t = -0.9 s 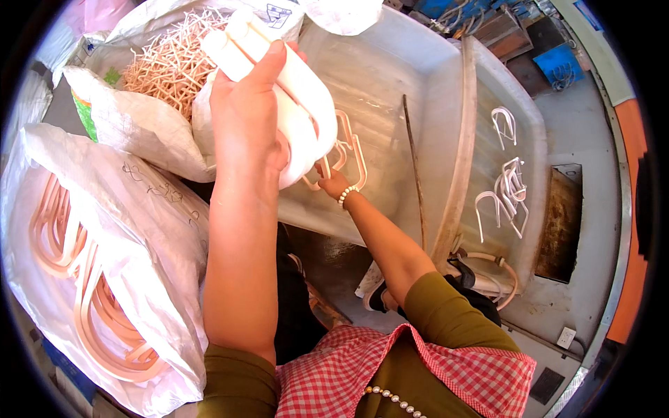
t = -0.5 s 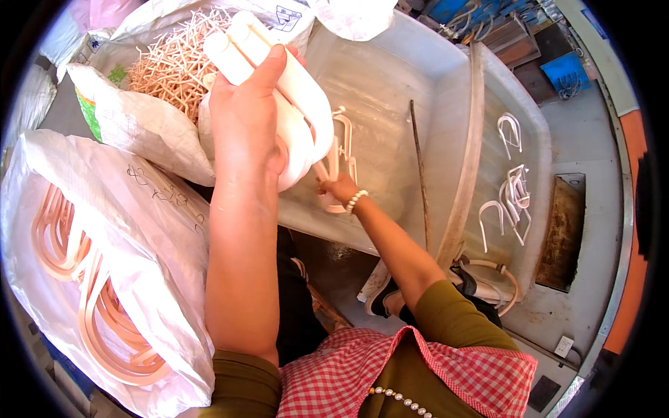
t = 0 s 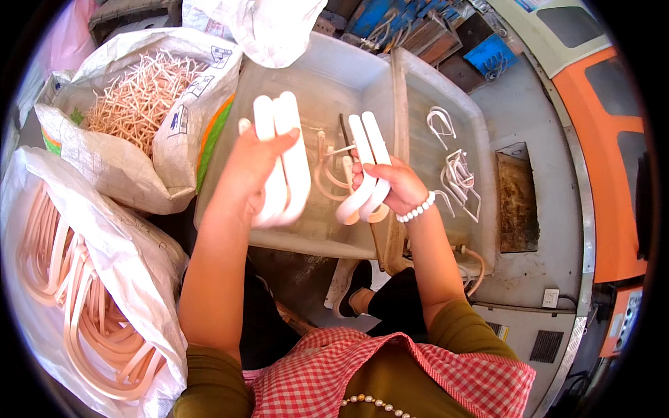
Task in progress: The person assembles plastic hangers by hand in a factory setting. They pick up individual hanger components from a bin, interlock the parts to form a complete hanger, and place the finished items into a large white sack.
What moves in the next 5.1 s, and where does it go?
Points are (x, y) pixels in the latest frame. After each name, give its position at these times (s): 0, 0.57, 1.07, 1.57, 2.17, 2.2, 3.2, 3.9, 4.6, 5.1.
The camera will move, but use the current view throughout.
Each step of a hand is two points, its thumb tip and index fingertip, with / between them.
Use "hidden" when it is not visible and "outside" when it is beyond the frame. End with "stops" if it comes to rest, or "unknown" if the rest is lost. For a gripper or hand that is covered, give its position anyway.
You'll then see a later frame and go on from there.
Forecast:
bundle of pale pink plastic hanger parts: (278, 159) (334, 200) (331, 234) (326, 249) (327, 249) (328, 249) (272, 167) (271, 161) (338, 211) (338, 202)
pale pink molded hanger pair: (363, 167) (377, 189) (377, 226) (349, 221) (362, 222) (362, 221) (409, 225) (393, 235) (372, 181) (380, 171)
left hand: (295, 130)/(295, 125) (348, 166)/(366, 162) (385, 254)/(395, 230) (356, 314)/(369, 293) (345, 319)/(366, 302) (348, 318)/(369, 300) (329, 146)/(316, 128) (303, 125)/(295, 112) (361, 163)/(370, 165) (345, 145)/(362, 140)
right hand: (367, 167)/(356, 156) (371, 226)/(364, 195) (422, 214)/(417, 219) (382, 195)/(349, 171) (364, 200)/(342, 193) (368, 198)/(349, 190) (432, 220)/(435, 224) (438, 209)/(439, 199) (386, 178)/(384, 177) (407, 158)/(404, 147)

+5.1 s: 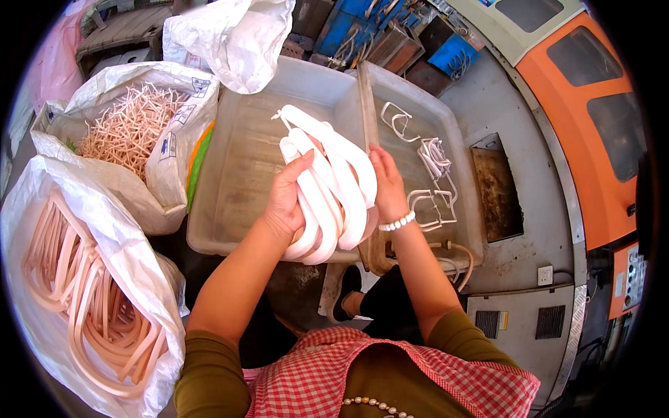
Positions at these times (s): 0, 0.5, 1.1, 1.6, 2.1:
bundle of pale pink plastic hanger parts: (311, 204) (303, 194) (298, 190) (294, 186) (291, 189)
pale pink molded hanger pair: (345, 172) (340, 158) (341, 166) (332, 153) (322, 152)
left hand: (309, 151)/(325, 147) (298, 143)/(309, 133) (282, 135)/(300, 132) (309, 150)/(312, 141) (322, 156)/(318, 142)
right hand: (369, 158)/(368, 150) (365, 164)/(353, 153) (337, 208)/(344, 182) (338, 201)/(346, 183) (335, 198)/(347, 169)

